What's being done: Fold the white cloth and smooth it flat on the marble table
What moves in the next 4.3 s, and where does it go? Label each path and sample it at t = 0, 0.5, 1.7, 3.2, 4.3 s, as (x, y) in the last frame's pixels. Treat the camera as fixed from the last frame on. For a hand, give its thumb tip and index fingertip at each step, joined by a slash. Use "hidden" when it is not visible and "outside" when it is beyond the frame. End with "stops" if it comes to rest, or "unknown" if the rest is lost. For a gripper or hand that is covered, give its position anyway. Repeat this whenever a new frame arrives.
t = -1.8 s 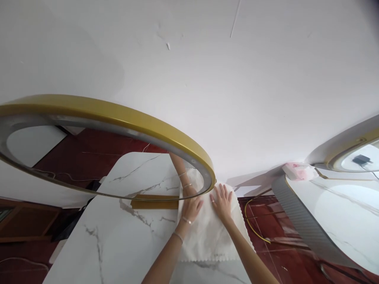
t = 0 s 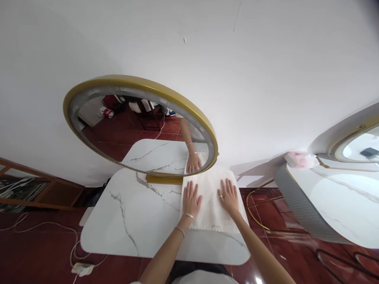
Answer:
white cloth: (210, 201) (207, 224) (176, 219) (124, 220) (119, 219)
left hand: (199, 197)/(198, 184) (194, 192)/(192, 181) (173, 202)/(170, 189) (124, 210)/(125, 198) (116, 216)/(114, 202)
right hand: (220, 191)/(222, 180) (216, 198)/(220, 187) (185, 198)/(190, 186) (137, 202)/(140, 192) (130, 210)/(130, 198)

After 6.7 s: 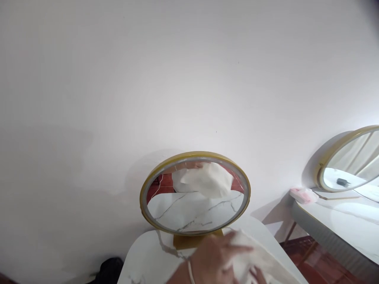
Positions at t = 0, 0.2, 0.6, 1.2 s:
white cloth: (258, 260) (216, 194) (204, 177) (220, 184)
left hand: (236, 268)/(253, 250) (198, 173)/(200, 153) (184, 152)/(186, 146) (222, 162)/(228, 162)
right hand: (230, 255)/(248, 233) (229, 197)/(236, 183) (208, 153)/(209, 148) (252, 176)/(244, 177)

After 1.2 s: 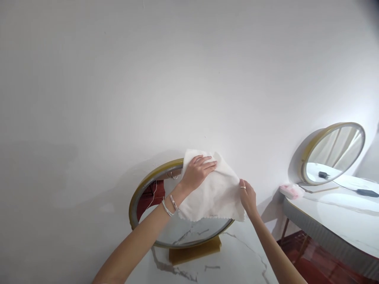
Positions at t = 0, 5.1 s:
white cloth: (212, 189) (227, 223)
left hand: (211, 168)/(218, 167) (219, 235)/(218, 240)

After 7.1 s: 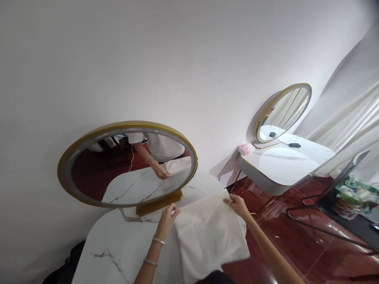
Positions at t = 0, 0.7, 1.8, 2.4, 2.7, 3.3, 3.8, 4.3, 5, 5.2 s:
white cloth: (210, 234) (211, 221) (208, 217) (206, 201) (209, 218) (206, 199) (210, 220) (206, 226) (133, 273) (123, 275)
left hand: (179, 209)/(176, 213) (188, 208)/(189, 201) (195, 202)/(192, 192) (198, 191)/(194, 184) (207, 231)/(203, 215) (202, 207)/(198, 196) (200, 221)/(197, 209) (189, 211)/(182, 201) (121, 253)/(116, 240) (112, 251)/(109, 238)
right hand: (223, 198)/(229, 203) (215, 189)/(212, 185) (208, 200)/(207, 188) (209, 186)/(208, 179) (217, 219)/(215, 203) (212, 197)/(211, 190) (220, 226)/(218, 211) (211, 220)/(210, 205) (143, 252)/(140, 235) (133, 249)/(131, 232)

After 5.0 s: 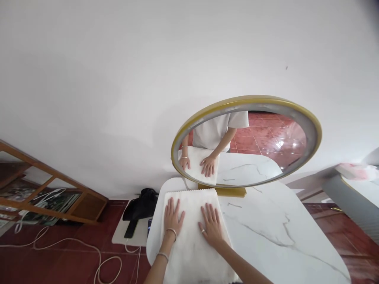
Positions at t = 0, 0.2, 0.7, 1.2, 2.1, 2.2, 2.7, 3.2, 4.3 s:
white cloth: (194, 234) (185, 231) (181, 211) (179, 227) (174, 249) (173, 249) (211, 248) (225, 142) (261, 141)
left hand: (182, 212)/(179, 200) (176, 206)/(174, 196) (176, 185)/(173, 177) (173, 205)/(171, 195) (148, 233)/(150, 229) (146, 233)/(145, 230) (214, 258)/(226, 259) (193, 117)/(195, 97) (290, 105)/(294, 104)
right hand: (201, 222)/(202, 208) (192, 214)/(194, 201) (181, 189)/(185, 179) (183, 209)/(183, 196) (168, 236)/(165, 227) (172, 242)/(167, 233) (199, 254)/(203, 235) (237, 149)/(277, 134) (304, 121)/(303, 110)

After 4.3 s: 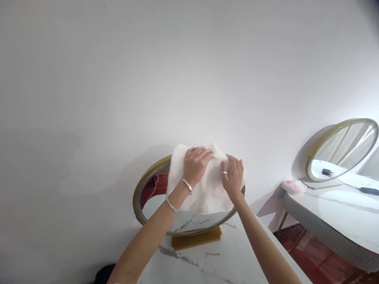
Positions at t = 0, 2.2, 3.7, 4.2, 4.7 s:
white cloth: (204, 181) (180, 177) (219, 216) (219, 180) (227, 223)
left hand: (211, 156)/(214, 154) (165, 187)/(154, 174) (211, 228)/(210, 215) (211, 186)/(207, 181) (219, 234)/(217, 224)
right hand: (225, 163)/(225, 155) (172, 177)/(170, 159) (229, 219)/(224, 217) (223, 185)/(224, 182) (242, 228)/(240, 219)

